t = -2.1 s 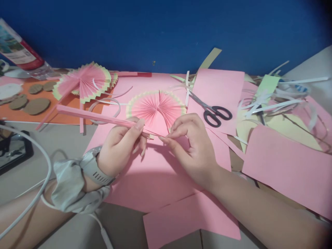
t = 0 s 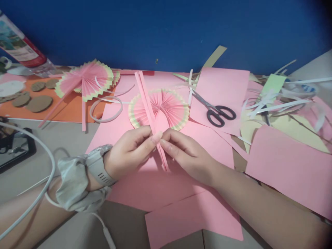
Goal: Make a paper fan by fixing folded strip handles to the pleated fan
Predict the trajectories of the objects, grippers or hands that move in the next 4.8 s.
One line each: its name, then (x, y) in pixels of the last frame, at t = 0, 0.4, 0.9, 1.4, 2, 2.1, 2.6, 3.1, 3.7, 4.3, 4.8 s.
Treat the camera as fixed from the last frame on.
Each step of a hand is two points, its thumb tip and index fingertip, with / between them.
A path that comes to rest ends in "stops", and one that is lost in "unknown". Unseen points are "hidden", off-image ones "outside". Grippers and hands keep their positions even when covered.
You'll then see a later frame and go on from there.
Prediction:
folded pink paper strips: (153, 122) (156, 125) (153, 120) (147, 120) (140, 116) (136, 113) (144, 116) (149, 118) (156, 120) (157, 123) (155, 116)
left hand: (164, 135)/(152, 150) (164, 134)/(150, 149) (161, 133)/(153, 148) (161, 127)/(156, 137) (155, 129)/(160, 138) (155, 131)/(162, 139) (159, 137)/(164, 132) (161, 140)/(165, 130) (161, 140)/(173, 123) (160, 141)/(170, 124) (160, 137)/(167, 127)
right hand: (160, 142)/(168, 154) (159, 139)/(168, 155) (154, 149)/(167, 154) (157, 145)/(165, 155) (159, 146)/(165, 152) (160, 144)/(166, 152) (162, 140)/(165, 149) (163, 136)/(165, 154) (162, 138)/(167, 158) (163, 139)/(172, 156) (154, 148)/(169, 153)

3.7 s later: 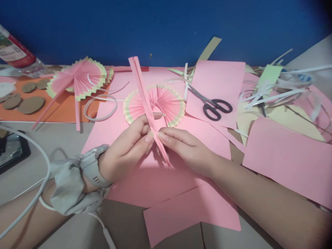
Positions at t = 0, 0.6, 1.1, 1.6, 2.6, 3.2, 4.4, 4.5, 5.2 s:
folded pink paper strips: (150, 116) (151, 119) (148, 112) (143, 119) (144, 122) (148, 127) (135, 120) (135, 121) (136, 124)
left hand: (156, 136)/(167, 118) (155, 137)/(164, 119) (155, 133)/(162, 123) (156, 125)/(154, 135) (157, 137)/(156, 134) (158, 136)/(163, 132) (155, 131)/(156, 130) (155, 129)/(155, 135) (158, 127)/(157, 137)
right hand: (156, 134)/(162, 154) (157, 135)/(168, 152) (148, 145)/(165, 149) (154, 140)/(163, 153) (156, 139)/(164, 157) (158, 134)/(162, 155) (156, 135)/(162, 146) stops

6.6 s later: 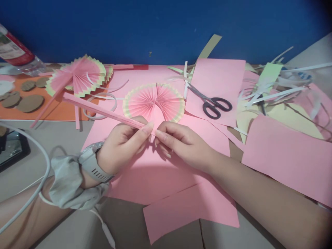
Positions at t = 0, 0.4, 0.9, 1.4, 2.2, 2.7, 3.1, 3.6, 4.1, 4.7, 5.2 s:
folded pink paper strips: (124, 120) (120, 118) (110, 117) (105, 123) (100, 124) (109, 112) (130, 98) (138, 97) (129, 97) (116, 103) (124, 111)
left hand: (151, 124)/(145, 144) (156, 126)/(151, 147) (151, 122)/(143, 143) (153, 126)/(150, 146) (154, 127)/(152, 148) (157, 130)/(155, 145) (154, 127)/(153, 139) (156, 129)/(148, 140) (158, 132)/(150, 143) (164, 132)/(155, 152) (146, 119)/(132, 140)
right hand: (156, 131)/(162, 147) (158, 128)/(160, 148) (158, 128)/(164, 146) (162, 126)/(165, 146) (156, 131)/(163, 147) (160, 126)/(164, 145) (158, 130)/(162, 148) (152, 139)/(161, 150) (150, 146)/(165, 154) (152, 143)/(163, 157) (150, 145)/(167, 155)

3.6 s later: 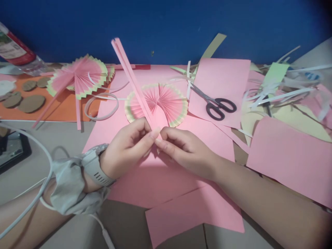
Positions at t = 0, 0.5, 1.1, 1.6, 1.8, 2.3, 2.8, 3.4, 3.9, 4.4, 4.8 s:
folded pink paper strips: (141, 98) (132, 98) (119, 104) (126, 112) (124, 113) (135, 124) (149, 141) (144, 130) (153, 131) (142, 123) (146, 132)
left hand: (160, 131)/(151, 142) (161, 134)/(153, 145) (168, 135)/(158, 155) (150, 121)/(135, 143) (150, 120)/(135, 142) (134, 102)/(114, 134) (119, 94)/(110, 116) (157, 135)/(165, 127) (164, 140)/(171, 121) (156, 123)/(158, 110) (160, 132)/(161, 115)
right hand: (155, 142)/(164, 152) (154, 148)/(168, 157) (156, 146)/(166, 160) (153, 148)/(170, 158) (155, 150)/(171, 158) (166, 161)/(185, 157) (187, 197)/(191, 188) (150, 158)/(156, 176) (140, 165)/(142, 165) (149, 161)/(166, 160) (164, 161)/(159, 168)

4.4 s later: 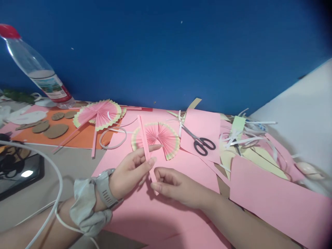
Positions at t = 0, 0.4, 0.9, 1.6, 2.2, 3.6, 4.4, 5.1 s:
folded pink paper strips: (148, 156) (151, 164) (149, 167) (161, 166) (151, 175) (159, 147) (161, 148) (159, 143)
left hand: (159, 158)/(159, 145) (161, 165)/(162, 150) (152, 153)/(155, 144) (156, 163)/(158, 175) (140, 140)/(132, 158) (158, 172)/(153, 182) (156, 171)/(149, 181) (158, 167)/(156, 176)
right hand: (153, 188)/(165, 188) (165, 187)/(160, 195) (157, 203)/(164, 203) (167, 194)/(167, 199) (158, 211)/(172, 204) (162, 172)/(167, 178) (163, 173)/(169, 180) (162, 164)/(163, 168)

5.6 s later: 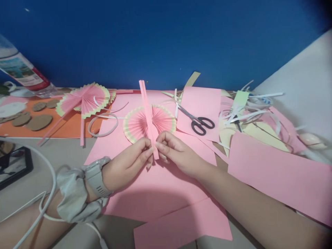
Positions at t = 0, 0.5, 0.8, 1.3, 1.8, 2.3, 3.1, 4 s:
folded pink paper strips: (149, 121) (153, 123) (153, 123) (157, 119) (157, 119) (148, 110) (144, 114) (154, 117)

